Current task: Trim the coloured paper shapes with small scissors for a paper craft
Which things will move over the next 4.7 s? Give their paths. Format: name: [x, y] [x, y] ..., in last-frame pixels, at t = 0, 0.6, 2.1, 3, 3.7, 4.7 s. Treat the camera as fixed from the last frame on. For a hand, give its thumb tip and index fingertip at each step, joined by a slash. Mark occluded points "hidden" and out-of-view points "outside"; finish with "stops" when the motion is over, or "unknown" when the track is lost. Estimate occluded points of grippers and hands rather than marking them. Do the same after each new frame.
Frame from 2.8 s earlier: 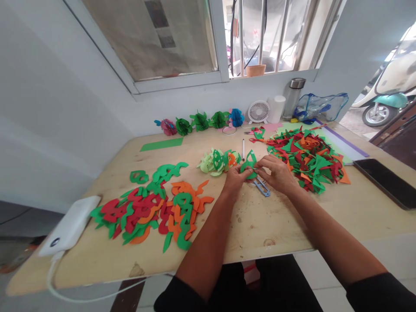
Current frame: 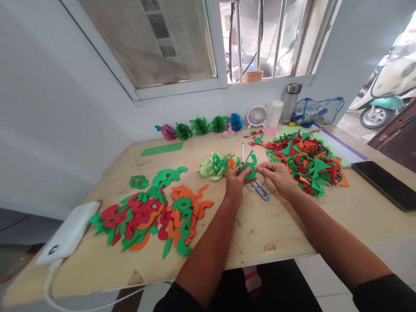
green wavy paper cutout: [250, 167] [251, 174] [250, 175] [251, 176] [251, 175] [253, 169]
left hand: [252, 167]/[250, 168] [254, 171]/[252, 171] [256, 172]/[252, 170] [257, 172]/[252, 174] [258, 173]/[253, 175] [255, 169]/[252, 170]

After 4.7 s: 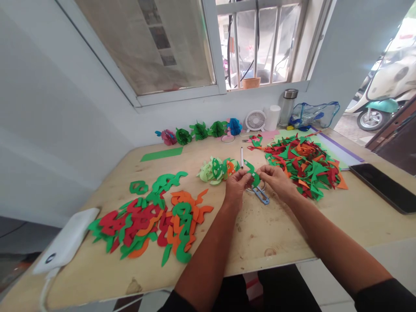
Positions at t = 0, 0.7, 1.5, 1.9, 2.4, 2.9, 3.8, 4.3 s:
green wavy paper cutout: [252, 173] [260, 182] [257, 172] [256, 165] [247, 165] [230, 164] stops
left hand: [254, 173]/[251, 174] [267, 183]/[263, 186] [264, 178]/[259, 187] [260, 175]/[257, 185] [247, 168]/[246, 176] [233, 166]/[234, 169] [239, 169]/[242, 169] [254, 173]/[255, 176]

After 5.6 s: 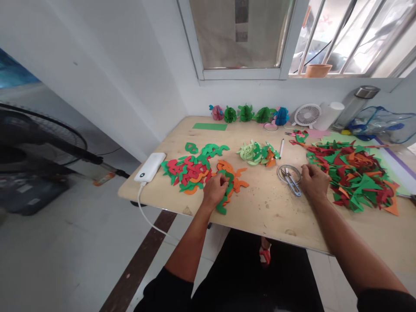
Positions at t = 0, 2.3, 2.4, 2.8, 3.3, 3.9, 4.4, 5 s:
green wavy paper cutout: [226, 180] [273, 209] [272, 209] [275, 212] [276, 214] [277, 218] [281, 207] [284, 183]
left hand: [226, 183]/[227, 183] [206, 155]/[206, 153] unknown
right hand: [303, 167]/[302, 169] [282, 217]/[279, 225] [281, 217]/[279, 225] [285, 221]/[281, 229] [285, 222]/[282, 230] [287, 225]/[285, 234] [291, 216]/[287, 224] [295, 192]/[291, 199]

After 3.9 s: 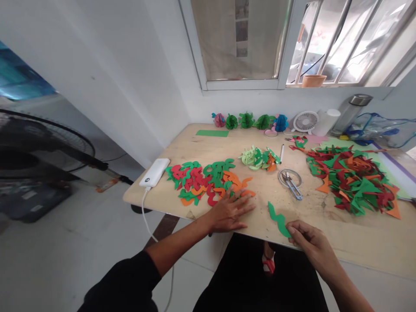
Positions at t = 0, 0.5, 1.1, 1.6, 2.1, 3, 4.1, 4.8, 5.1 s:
green wavy paper cutout: [279, 220] [282, 210] [285, 186] [276, 177] [285, 182] stops
left hand: [246, 227]/[255, 207] [254, 193]/[259, 186] [284, 177]/[281, 178] [276, 169]/[274, 167] [283, 176]/[283, 175] [285, 182]/[287, 179] [284, 172]/[286, 171] stops
right hand: [288, 227]/[287, 237] [291, 218]/[288, 226] [296, 195]/[292, 202] [292, 173]/[290, 175] [289, 171]/[289, 175] [288, 172]/[287, 174] [286, 166]/[288, 170] stops

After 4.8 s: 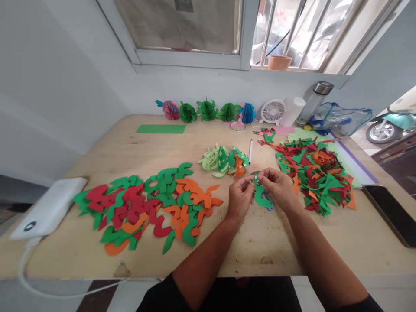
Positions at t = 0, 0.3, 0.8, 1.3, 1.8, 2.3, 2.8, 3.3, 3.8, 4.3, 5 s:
green wavy paper cutout: [259, 192] [259, 192] [258, 191] [256, 193] [259, 193] [254, 187] [265, 194] [265, 194] [265, 195] [265, 195] [253, 185]
left hand: [257, 182]/[259, 178] [257, 181]/[258, 178] [255, 182]/[256, 178] [254, 180]/[255, 179] [258, 182]/[258, 182] [250, 179]/[250, 182] [261, 192]/[262, 195] [260, 192]/[262, 196] [261, 192]/[262, 195] [262, 192]/[262, 195] [248, 177]/[247, 180]
right hand: [257, 177]/[259, 181] [257, 178]/[259, 181] [257, 179]/[257, 181] [259, 178]/[257, 181] [257, 179]/[258, 182] [264, 175]/[261, 177] [264, 182]/[260, 179] [262, 177]/[259, 178] [261, 177]/[259, 178] [263, 176]/[261, 178] [259, 175]/[258, 172]

